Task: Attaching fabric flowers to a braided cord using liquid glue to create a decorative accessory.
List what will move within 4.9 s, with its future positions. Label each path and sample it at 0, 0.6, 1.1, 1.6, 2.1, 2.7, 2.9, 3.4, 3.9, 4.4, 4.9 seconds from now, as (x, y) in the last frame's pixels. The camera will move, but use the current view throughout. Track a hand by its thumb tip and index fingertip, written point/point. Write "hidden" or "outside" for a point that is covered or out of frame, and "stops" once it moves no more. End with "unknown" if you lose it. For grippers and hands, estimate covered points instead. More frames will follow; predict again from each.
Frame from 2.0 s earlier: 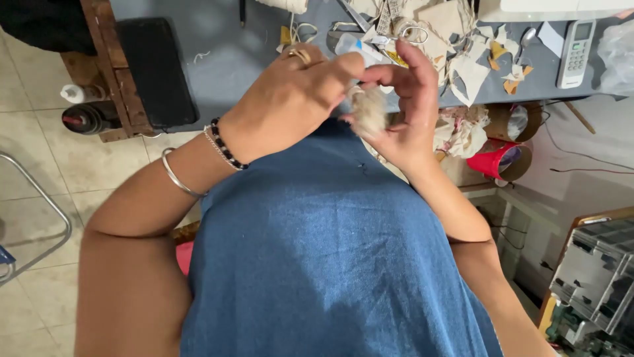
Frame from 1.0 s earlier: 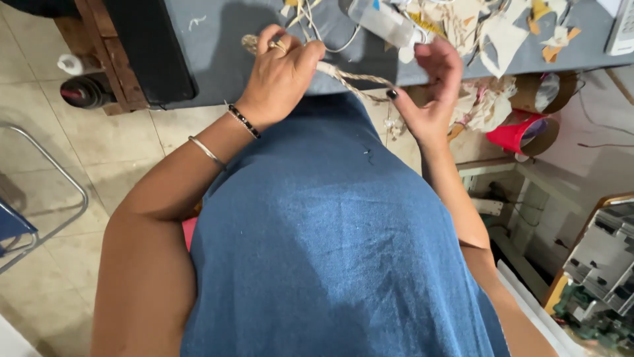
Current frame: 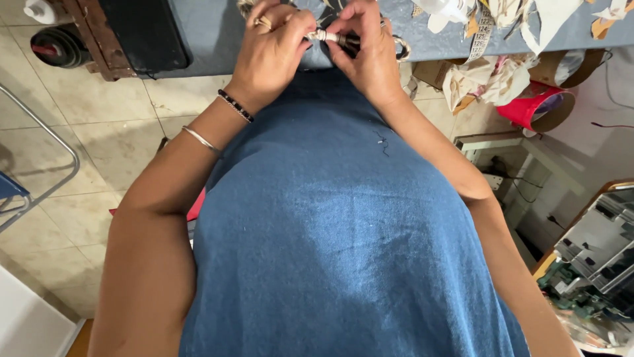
left hand: (305, 39)/(311, 27) (306, 32)/(316, 41) (299, 34)/(315, 39) (313, 37)/(318, 45) (312, 36)/(314, 52) (313, 40)/(315, 53) (310, 39)/(314, 52) (325, 40)/(334, 36) (326, 39)/(339, 38) stops
right hand: (329, 43)/(346, 20) (330, 44)/(343, 15) (326, 44)/(338, 13) (325, 41)/(341, 20) (337, 45)/(348, 30) (333, 45)/(347, 29) (334, 58)/(353, 30) (344, 43)/(354, 30) (344, 44)/(360, 28) stops

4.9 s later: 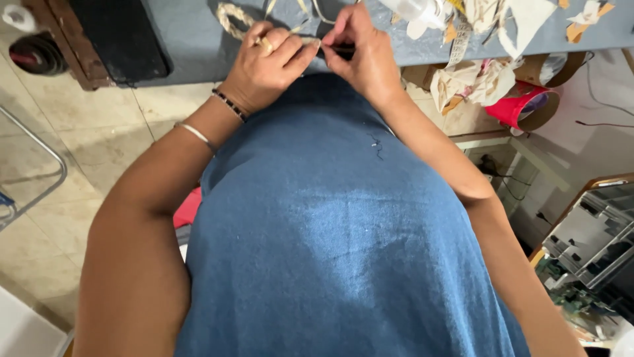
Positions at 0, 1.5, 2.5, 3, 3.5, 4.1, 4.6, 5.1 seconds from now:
braided cord with two loops: (311, 41) (304, 50) (325, 55) (322, 51) (305, 65) (284, 55) (297, 36) (292, 46)
left hand: (308, 44)/(312, 44) (286, 45)/(296, 51) (303, 58)/(306, 77) (308, 59)/(311, 49) (303, 61)/(324, 43) (276, 46)/(286, 20) (300, 46)/(298, 14) (271, 40)/outside
right hand: (324, 49)/(340, 35) (312, 49)/(322, 26) (318, 55)/(337, 23) (321, 59)/(362, 32) (323, 40)/outside outside (297, 51)/(302, 32) (307, 61)/(291, 48)

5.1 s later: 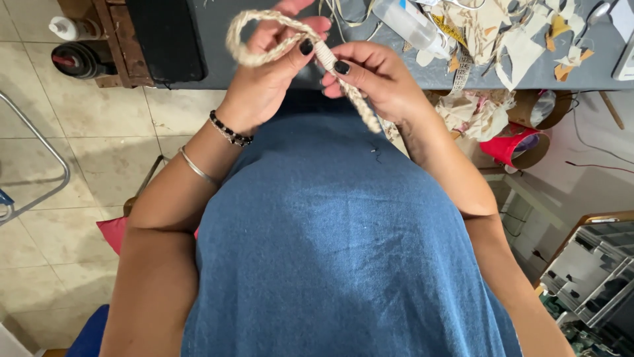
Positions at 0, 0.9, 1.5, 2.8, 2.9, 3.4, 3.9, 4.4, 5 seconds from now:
braided cord with two loops: (325, 57) (309, 53) (311, 62) (310, 52) (308, 50) (306, 53) (310, 57) stops
left hand: (309, 49)/(302, 12) (248, 57)/(240, 32) (305, 75)/(310, 71) (292, 59)/(293, 42) (277, 64)/(273, 38) (264, 42)/(271, 49) (271, 48)/(280, 53) (282, 61)/(293, 54) (315, 56)/(321, 55)
right hand: (336, 71)/(321, 61) (375, 60)/(376, 62) (368, 56)/(377, 35) (342, 48)/(349, 38) (345, 49)/(351, 33) (324, 61)/(327, 49) (331, 65)/(333, 46) (334, 66)/(333, 54) (335, 40)/(330, 48)

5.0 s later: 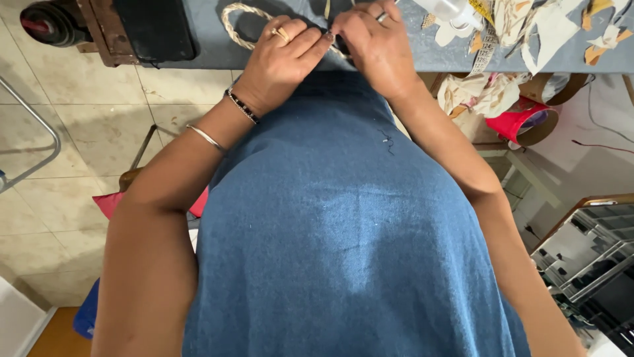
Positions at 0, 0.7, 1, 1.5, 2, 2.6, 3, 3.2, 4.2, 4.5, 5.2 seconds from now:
braided cord with two loops: (319, 36) (317, 44) (306, 42) (304, 36) (305, 35) (311, 37) (311, 39) (310, 40) (310, 37) (315, 36) (325, 41)
left hand: (321, 37)/(328, 35) (310, 34)/(324, 35) (282, 39)/(289, 42) (288, 44)/(300, 37) (297, 42)/(303, 33) (285, 28)/(290, 40) (293, 47)/(281, 27) (294, 47)/(284, 30) (298, 39)/(295, 35) (288, 32)/(294, 38) (325, 50)/(327, 39)
right hand: (345, 17)/(339, 26) (355, 42)/(351, 35) (349, 44)/(345, 36) (320, 33)/(307, 33) (316, 40)/(306, 32) (323, 39)/(321, 33) (310, 52)/(313, 29) (312, 39)/(306, 29) (313, 39)/(308, 30) (321, 38)/outside (352, 42)/(350, 32)

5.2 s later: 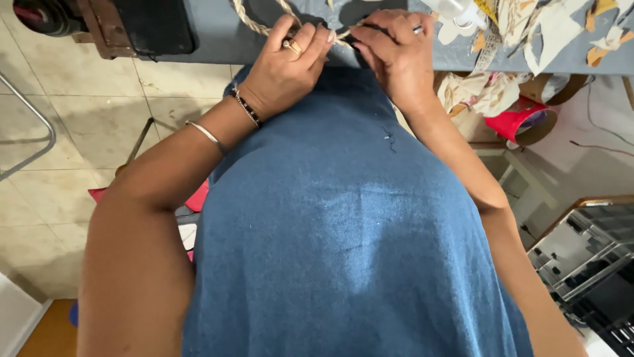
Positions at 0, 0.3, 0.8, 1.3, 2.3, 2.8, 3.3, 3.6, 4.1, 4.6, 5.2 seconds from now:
ruffled burlap fabric flower: hidden hidden hidden hidden hidden hidden outside outside outside (327, 49) (320, 46)
flat cream and orange fabric flower: hidden hidden hidden hidden hidden outside outside outside outside (371, 67) (360, 66)
left hand: (328, 46)/(330, 34) (326, 29)/(330, 28) (330, 24)/(330, 29) (337, 48)/(334, 22) unknown
right hand: (355, 38)/(353, 28) (342, 43)/(340, 29) (337, 32)/(337, 26) (405, 26)/(411, 31) (471, 68)/(476, 61) outside outside outside outside (385, 66)/(390, 57) (376, 65)/(380, 53)

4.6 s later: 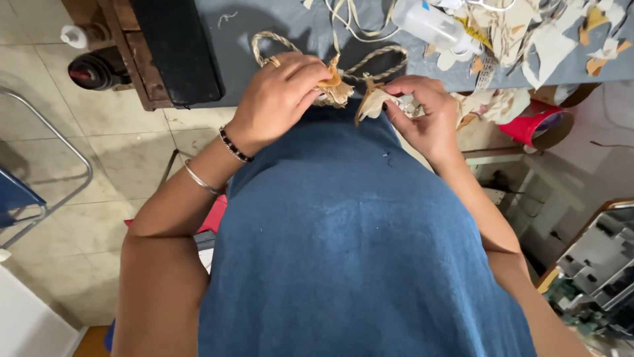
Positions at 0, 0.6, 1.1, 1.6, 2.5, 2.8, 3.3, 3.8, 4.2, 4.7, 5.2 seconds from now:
ruffled burlap fabric flower: (333, 87) (325, 89) (327, 93) (333, 92) (305, 74) (303, 58) (299, 21) stops
flat cream and orange fabric flower: (372, 101) (362, 101) (364, 109) (355, 102) (439, 65) (470, 69) (455, 79) (393, 100) (330, 113) (317, 122) (316, 126)
left hand: (315, 85)/(324, 75) (310, 84)/(316, 71) (313, 88)/(318, 75) (318, 78)/(328, 74) (287, 73)/(293, 55) unknown
right hand: (385, 98)/(389, 90) (377, 98)/(379, 88) (378, 106)/(381, 98) (368, 99)/(367, 91) (464, 54)/(459, 51) (478, 66)/(481, 57) (452, 79)/(450, 63) (402, 108)/(405, 104) (397, 111)/(406, 111) (346, 117)/(342, 108) (357, 126)/(360, 93)

